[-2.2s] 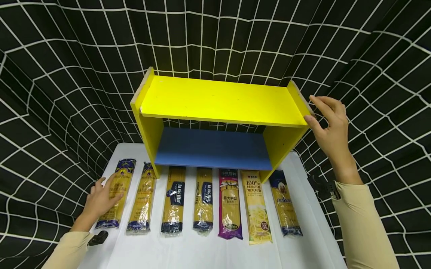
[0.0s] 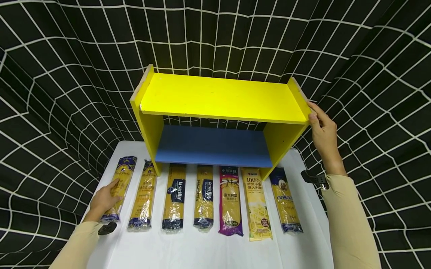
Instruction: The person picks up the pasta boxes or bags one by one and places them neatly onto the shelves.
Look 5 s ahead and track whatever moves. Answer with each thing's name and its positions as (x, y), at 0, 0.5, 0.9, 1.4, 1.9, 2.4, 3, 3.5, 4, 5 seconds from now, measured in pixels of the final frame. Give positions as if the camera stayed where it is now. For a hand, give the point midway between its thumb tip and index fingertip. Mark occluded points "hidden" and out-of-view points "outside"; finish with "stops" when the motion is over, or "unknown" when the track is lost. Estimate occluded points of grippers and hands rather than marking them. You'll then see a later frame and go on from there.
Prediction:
yellow spaghetti bag with blue ends: (119, 188) (119, 188) (118, 188) (119, 187) (121, 188) (121, 188) (119, 180) (120, 168) (114, 152) (98, 107)
left hand: (122, 188) (118, 187) (121, 186) (125, 185) (127, 187) (126, 188) (123, 180) (122, 168) (115, 152) (97, 103)

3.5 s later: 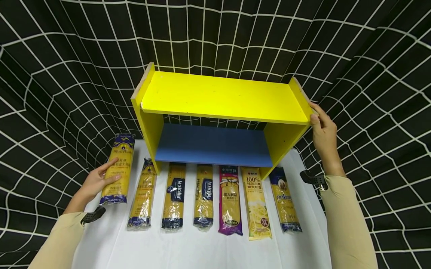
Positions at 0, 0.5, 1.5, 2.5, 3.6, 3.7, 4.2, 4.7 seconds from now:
yellow spaghetti bag with blue ends: (119, 167) (113, 151) (98, 105) (150, 81) (161, 94) stops
left hand: (121, 167) (114, 151) (98, 100) (153, 75) (167, 86) stops

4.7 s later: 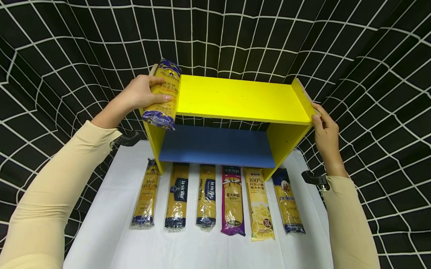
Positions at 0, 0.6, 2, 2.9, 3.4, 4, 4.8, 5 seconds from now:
left hand: (172, 87) (172, 91) (150, 81) (131, 158) (143, 186) (152, 187) (157, 186) (158, 187)

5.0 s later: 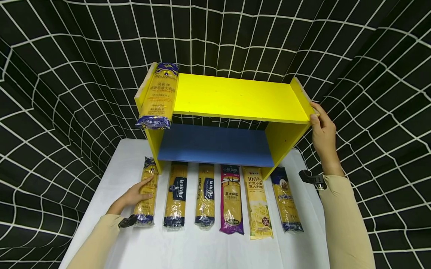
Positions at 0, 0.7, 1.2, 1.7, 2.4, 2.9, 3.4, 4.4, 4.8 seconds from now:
yellow spaghetti bag with blue ends: (147, 191) (145, 192) (142, 190) (131, 171) (103, 119) (122, 87) (167, 77) (205, 96) (204, 99)
left hand: (157, 186) (152, 187) (147, 185) (134, 167) (103, 108) (123, 73) (172, 61) (212, 84) (211, 88)

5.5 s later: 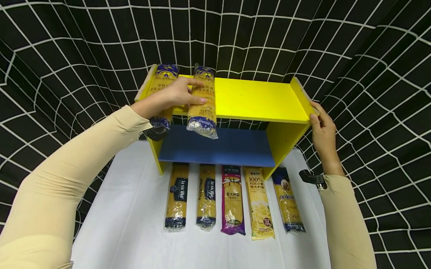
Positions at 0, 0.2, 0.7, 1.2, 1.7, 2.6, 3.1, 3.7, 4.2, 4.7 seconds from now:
left hand: (209, 92) (207, 92) (205, 92) (205, 82) (184, 104) (182, 197) (179, 194) (181, 192) (187, 192) (185, 192)

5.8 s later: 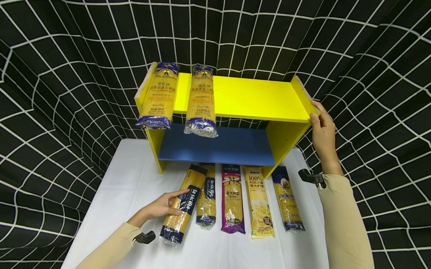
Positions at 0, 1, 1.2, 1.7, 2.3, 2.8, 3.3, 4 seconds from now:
La Sicilia spaghetti bag with navy label: (185, 203) (216, 199) (224, 195) (237, 167) (242, 107) (241, 92) (243, 94) (244, 103)
left hand: (190, 201) (221, 197) (229, 192) (245, 159) (250, 97) (250, 84) (251, 86) (252, 95)

